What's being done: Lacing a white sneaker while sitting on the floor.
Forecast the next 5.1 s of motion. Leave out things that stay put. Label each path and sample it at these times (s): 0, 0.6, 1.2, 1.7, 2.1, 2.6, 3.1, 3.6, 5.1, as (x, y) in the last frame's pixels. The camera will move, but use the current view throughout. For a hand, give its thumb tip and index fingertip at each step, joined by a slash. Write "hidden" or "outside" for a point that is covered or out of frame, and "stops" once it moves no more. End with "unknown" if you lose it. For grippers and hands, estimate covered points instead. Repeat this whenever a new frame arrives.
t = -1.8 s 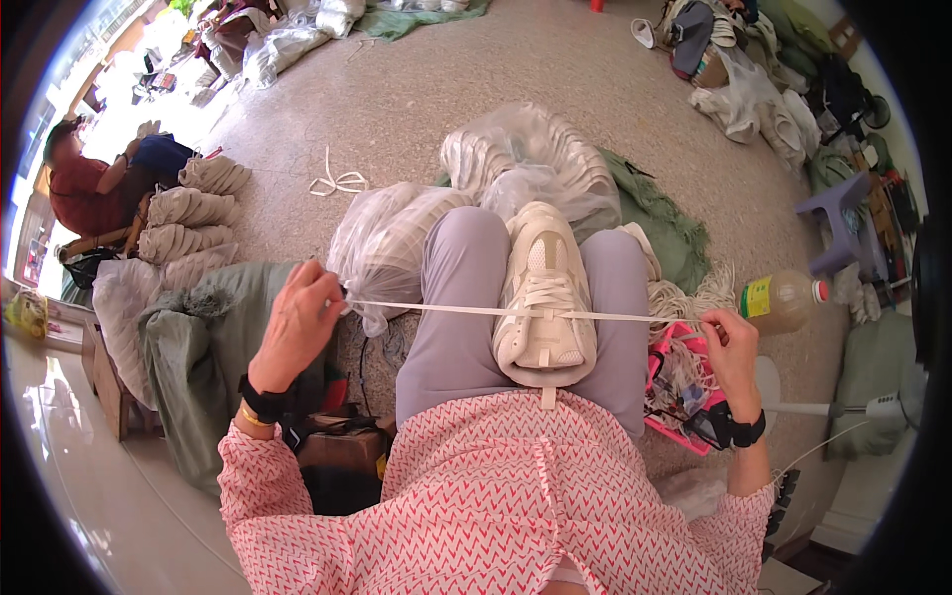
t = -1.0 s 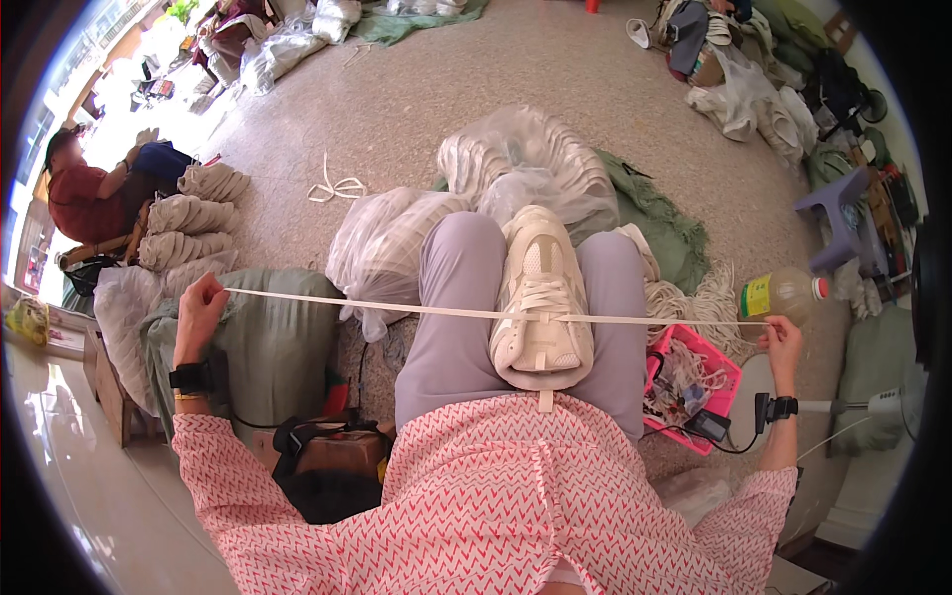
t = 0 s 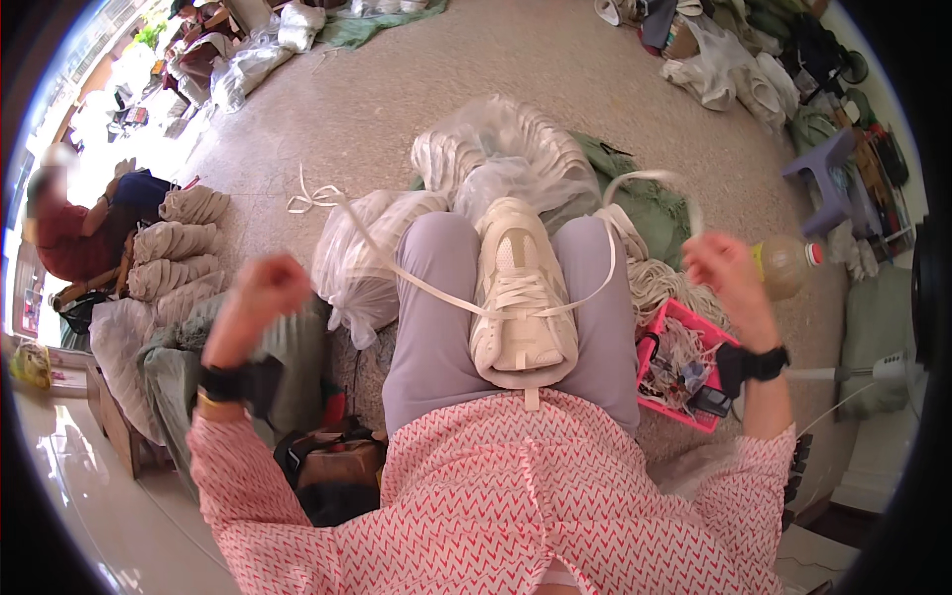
left hand: (303, 285)/(302, 290) (463, 331)/(453, 329) (471, 326)/(459, 321) (489, 307)/(473, 309) (492, 311)/(477, 314) (491, 314)/(476, 305) (490, 312)/(481, 307) (505, 343)/(491, 317) (526, 325)/(523, 323)
right hand: (695, 245)/(685, 246) (562, 291)/(553, 287) (557, 308)/(560, 305) (559, 308)/(571, 306) (560, 308)/(568, 302) (552, 337)/(563, 304) (567, 327)/(569, 312) (557, 330)/(552, 315) (609, 292)/(613, 309)

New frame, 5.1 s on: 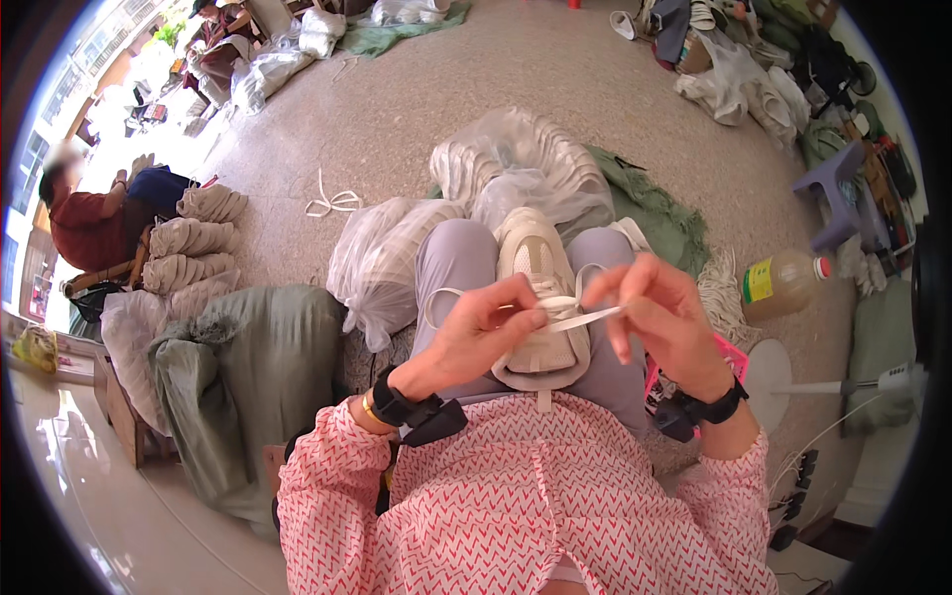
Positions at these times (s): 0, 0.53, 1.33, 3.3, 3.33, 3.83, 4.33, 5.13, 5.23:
white shoelace: (553, 311) (541, 319) (541, 318) (538, 325) stops
left hand: (542, 327)/(539, 325) (418, 348)/(405, 358) (500, 322)/(499, 317) (381, 377)/(366, 367) (384, 376)/(368, 366) (357, 347)/(350, 342) (291, 339)/(282, 336) (248, 324)/(242, 320) (248, 321)/(243, 317)
right hand: (622, 295)/(625, 312) (736, 335)/(736, 347) (619, 353)/(624, 359) (585, 340)/(583, 318) (589, 341)/(587, 320) (627, 333)/(625, 324) (722, 322)/(720, 318) (751, 317)/(748, 312) (745, 316)/(742, 315)

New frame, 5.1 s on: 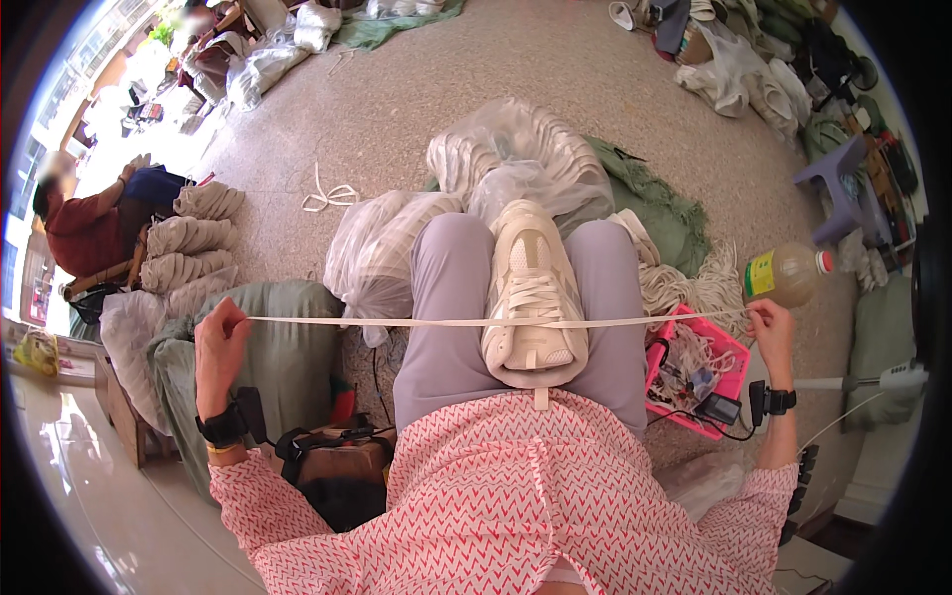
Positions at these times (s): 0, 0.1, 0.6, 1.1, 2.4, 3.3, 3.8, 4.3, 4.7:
white shoelace: (533, 321) (534, 321) (540, 312) (538, 314) (531, 303) (532, 295) stops
left hand: (243, 324)/(236, 320) (243, 321)/(237, 317) (227, 192)/(228, 201) (363, 255)/(362, 257) (481, 327)/(466, 325) (508, 322)/(491, 319) (503, 325)/(488, 322) (509, 325)/(502, 320) (516, 339)/(507, 323)
right hand: (753, 312)/(750, 306) (747, 311)/(744, 309) (751, 189)/(743, 189) (593, 306)/(587, 312) (567, 324)/(569, 316) (585, 336)/(599, 319) (577, 340)/(578, 320) (576, 343)/(566, 332) (575, 333)/(570, 328)

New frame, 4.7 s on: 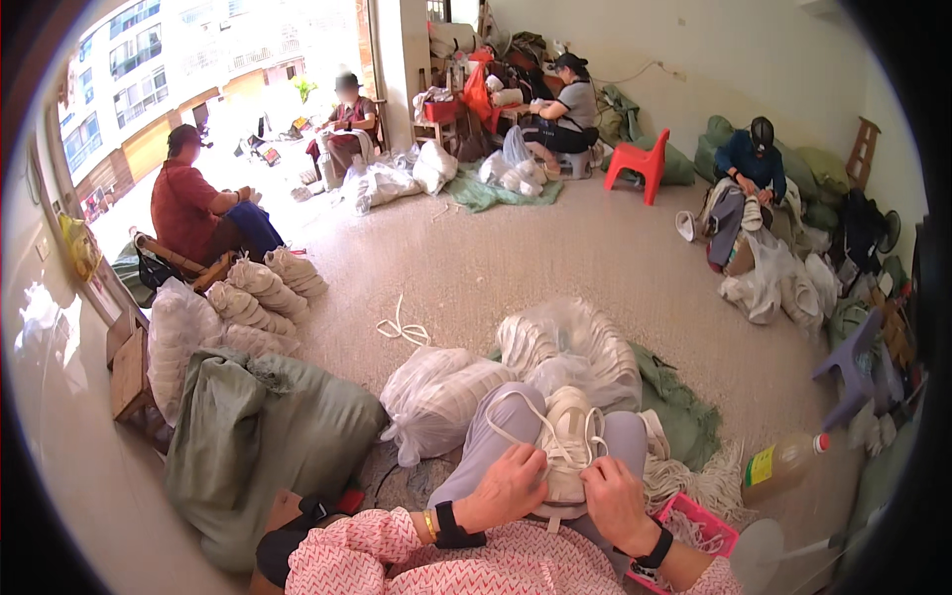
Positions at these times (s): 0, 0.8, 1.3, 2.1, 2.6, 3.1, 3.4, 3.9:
white shoelace: (567, 451) (558, 430) (558, 431) (573, 456) (569, 468) (555, 480) (563, 471) (565, 472)
left hand: (543, 479)/(541, 466) (537, 467)/(534, 458) (539, 465)/(537, 458) (560, 485)/(565, 476) (534, 453)/(527, 463) (487, 456)/(476, 442) (537, 455)/(533, 446) (533, 458)/(536, 450)
right hand: (589, 484)/(586, 479) (545, 473)/(547, 467) (545, 470)/(550, 468) (596, 468)/(596, 468) (643, 482)/(646, 486) (660, 495)/(660, 492) (603, 500)/(604, 488) (658, 481)/(664, 468)

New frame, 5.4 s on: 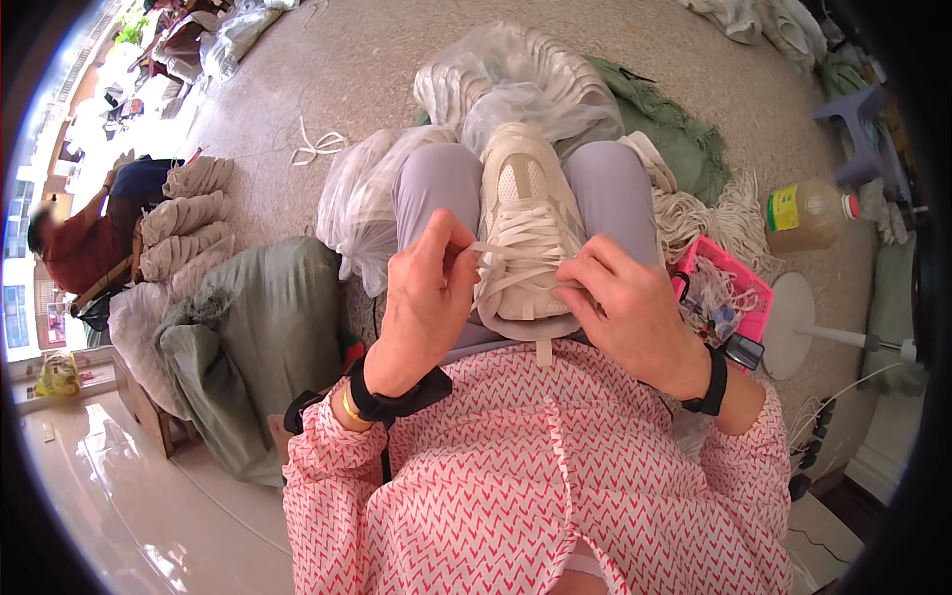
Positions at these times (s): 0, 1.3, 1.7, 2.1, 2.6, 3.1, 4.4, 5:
left hand: (465, 248)/(460, 247) (474, 258)/(466, 248) (470, 252)/(467, 252) (468, 262)/(459, 260) (475, 304)/(462, 299) (467, 310)/(462, 304) (380, 307)/(374, 305) (336, 322)/(327, 318)
right hand: (563, 293)/(568, 283) (589, 249)/(584, 248) (595, 234)/(594, 232) (577, 227)/(589, 219) (585, 211)/(586, 214) (583, 227)/(594, 216) (712, 256)/(707, 245) (709, 269)/(710, 266)

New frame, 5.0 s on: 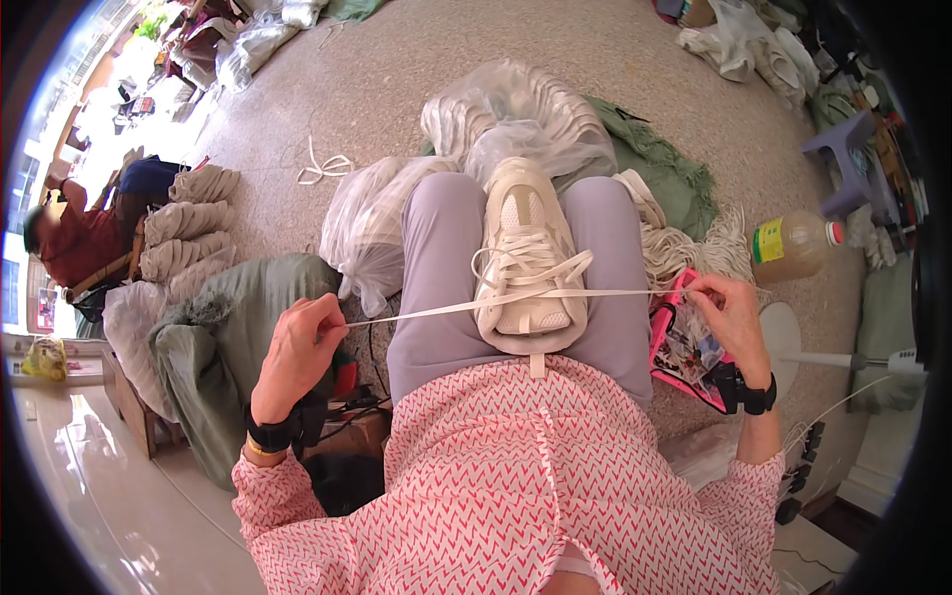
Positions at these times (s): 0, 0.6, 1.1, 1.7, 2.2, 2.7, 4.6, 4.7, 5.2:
white shoelace: (531, 281) (533, 262) (531, 259) (524, 265) (529, 265) (531, 263) (525, 263) (525, 267) (531, 275)
left hand: (341, 331)/(332, 327) (368, 158)/(371, 167) (470, 290)/(460, 291) (472, 294)/(466, 291) (486, 293)/(484, 283) (492, 299)/(488, 289) (495, 311)/(486, 296) (497, 307)/(490, 292) (499, 308)/(484, 300)
right hand: (693, 294)/(694, 292) (681, 165)/(666, 180) (584, 280)/(579, 271) (574, 290)/(574, 278) (590, 293)/(592, 284) (597, 302)/(602, 293) (519, 310)/(523, 301) (536, 328)/(544, 323) (574, 359)/(581, 355)

